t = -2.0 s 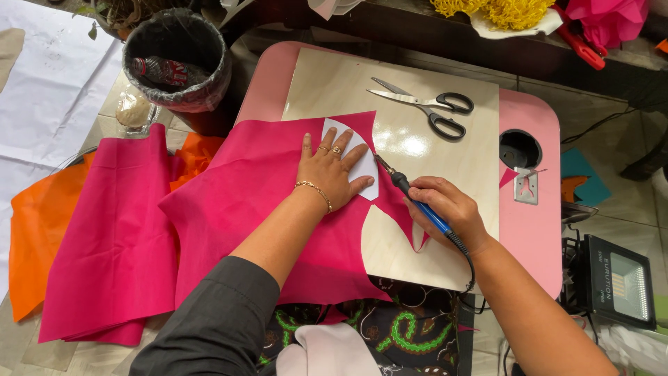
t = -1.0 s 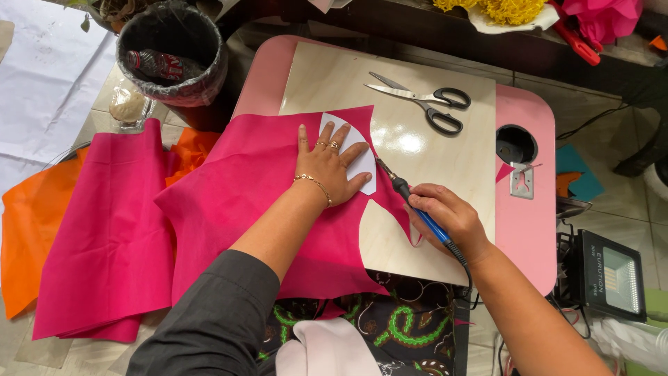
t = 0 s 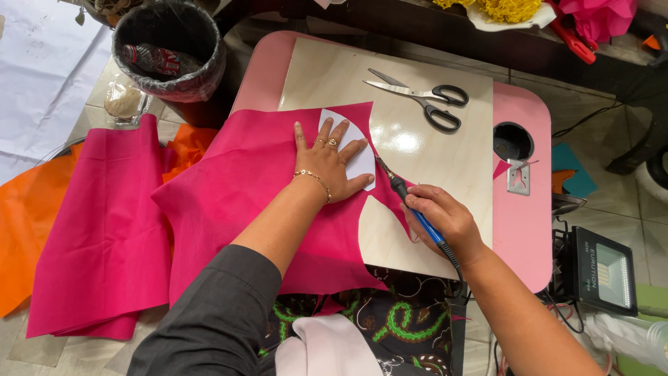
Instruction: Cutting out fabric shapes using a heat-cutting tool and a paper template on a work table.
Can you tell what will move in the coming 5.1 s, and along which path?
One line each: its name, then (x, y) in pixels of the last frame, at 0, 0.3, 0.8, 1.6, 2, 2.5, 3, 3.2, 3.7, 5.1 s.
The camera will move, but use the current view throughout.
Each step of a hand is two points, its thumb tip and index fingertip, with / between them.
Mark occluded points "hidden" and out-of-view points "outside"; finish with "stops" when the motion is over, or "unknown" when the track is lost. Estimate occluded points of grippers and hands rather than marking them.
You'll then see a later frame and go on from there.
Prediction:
blue soldering iron: (410, 204) (409, 204) (406, 210) (405, 219) (404, 224) (405, 229) (404, 232) (403, 233) (402, 236) (477, 181)
right hand: (405, 208)/(406, 201) (405, 211)/(405, 202) (402, 216)/(402, 210) (402, 224)/(403, 222) (403, 229)/(402, 227) (402, 235)/(401, 233) (402, 237)/(400, 235) (402, 237)/(400, 235) (400, 240)/(399, 240) (482, 183)/(480, 177)

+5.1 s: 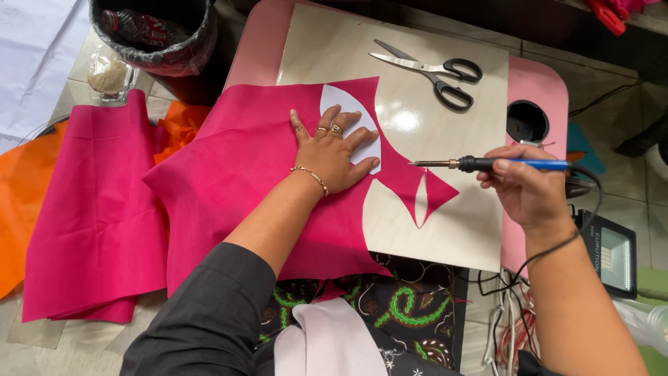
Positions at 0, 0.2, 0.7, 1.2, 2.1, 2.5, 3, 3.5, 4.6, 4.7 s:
blue soldering iron: (491, 164) (471, 149) (446, 144) (444, 145) (444, 145) (444, 144) (450, 143) (453, 141) (465, 235) (449, 230)
left hand: (377, 158)/(374, 138) (376, 159)/(372, 139) (376, 158)/(373, 138) (378, 158)/(373, 138) (378, 159)/(373, 139) (378, 159)/(373, 138) (377, 159)/(373, 138) (378, 158)/(373, 138) (336, 135)/(360, 137) (339, 137)/(358, 134)
right hand: (496, 166)/(493, 159) (471, 149)/(470, 148) (445, 143)/(447, 144) (442, 144)/(445, 143) (443, 142)/(447, 143) (444, 142)/(449, 143) (448, 139)/(453, 141) (451, 137)/(457, 139) (451, 235)/(471, 232) (435, 234)/(451, 227)

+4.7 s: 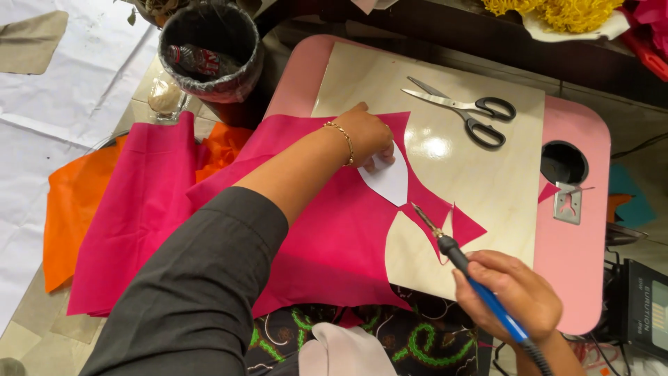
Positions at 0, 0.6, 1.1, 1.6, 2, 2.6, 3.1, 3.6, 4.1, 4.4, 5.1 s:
blue soldering iron: (468, 269) (365, 216) (357, 204) (356, 203) (356, 204) (358, 210) (364, 214) (372, 220) (372, 216) (367, 209) (371, 215)
right hand: (453, 272)/(470, 267) (361, 209)/(366, 213) (352, 198)/(357, 199) (351, 197)/(356, 197) (351, 198)/(356, 199) (354, 203)/(361, 205) (362, 209)/(365, 207) (369, 214)/(373, 212) (369, 210)/(373, 207) (364, 203)/(367, 201) (367, 208)/(370, 205)

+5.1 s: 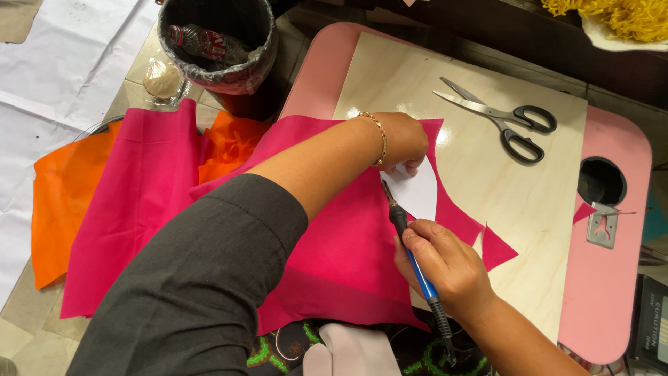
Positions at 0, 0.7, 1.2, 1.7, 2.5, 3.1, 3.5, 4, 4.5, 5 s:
blue soldering iron: (409, 244) (422, 251) (432, 252) (439, 258) (451, 260) (457, 263) (460, 265) (469, 268) (472, 270) (465, 263)
left hand: (391, 169)/(407, 171) (385, 168)/(406, 173) (392, 174)/(409, 173) (389, 179)/(404, 174) (394, 188)/(403, 176) (397, 194)/(403, 178) (396, 195)/(403, 178) (400, 199)/(401, 181) stops
right hand: (403, 235)/(409, 235) (410, 246)/(423, 245) (422, 252)/(430, 251) (427, 256)/(435, 255) (438, 259)/(447, 258) (447, 265)/(454, 262) (453, 268)/(458, 263) (461, 272)/(466, 267) (464, 272)/(468, 267) (458, 265)/(463, 261)

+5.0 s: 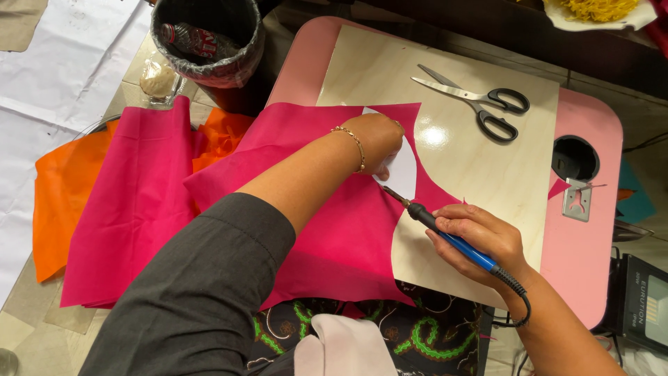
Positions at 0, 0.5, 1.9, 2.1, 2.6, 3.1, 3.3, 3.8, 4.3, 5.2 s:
blue soldering iron: (439, 230) (444, 232) (460, 238) (460, 240) (466, 243) (471, 245) (471, 247) (475, 248) (494, 259) (582, 231)
left hand: (385, 176)/(384, 162) (384, 178)/(384, 162) (393, 185)/(390, 157) (392, 188)/(390, 158) (397, 190)/(392, 158) (399, 190)/(395, 158) (399, 191)/(395, 157) (399, 190)/(395, 157) (399, 190)/(395, 158) (396, 181)/(389, 158)
right hand: (433, 233)/(437, 228) (438, 235)/(444, 231) (452, 243)/(457, 238) (454, 244)/(459, 239) (459, 247)/(464, 242) (462, 253)/(470, 243) (462, 253)/(471, 243) (464, 256)/(474, 245) (483, 266)/(497, 257) (602, 238)/(568, 234)

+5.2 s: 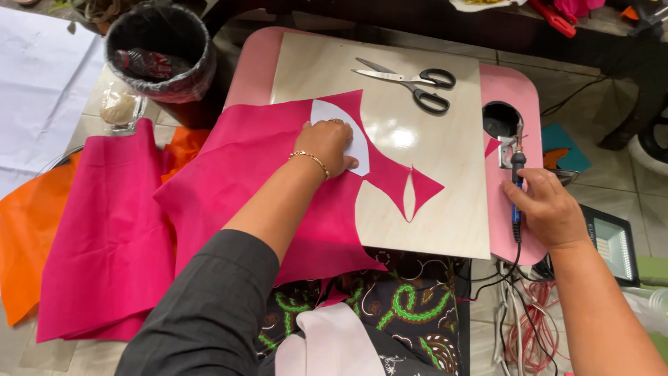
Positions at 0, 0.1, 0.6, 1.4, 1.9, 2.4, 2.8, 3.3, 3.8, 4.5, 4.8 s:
pink fabric offcut: (394, 178) (394, 178) (394, 178) (389, 177) (388, 175) (390, 176) (388, 168) (386, 167) (384, 164) (387, 170) (385, 163)
left hand: (354, 164)/(344, 145) (353, 163)/(348, 144) (353, 164)/(350, 147) (357, 162)/(353, 144) (358, 160)/(355, 144) (358, 160)/(354, 145) (358, 161)/(354, 144) (358, 160)/(353, 144) (358, 160)/(354, 144) (357, 161)/(358, 136) (357, 161)/(357, 135)
right hand: (534, 182)/(506, 183) (530, 182)/(503, 182) (530, 185)/(508, 176) (390, 170)/(401, 171) (390, 160)/(398, 154) (392, 157)/(394, 157) (377, 175)/(384, 150) (378, 178)/(378, 156) (380, 175)/(376, 152) (380, 154)/(381, 147) (384, 152)/(385, 145)

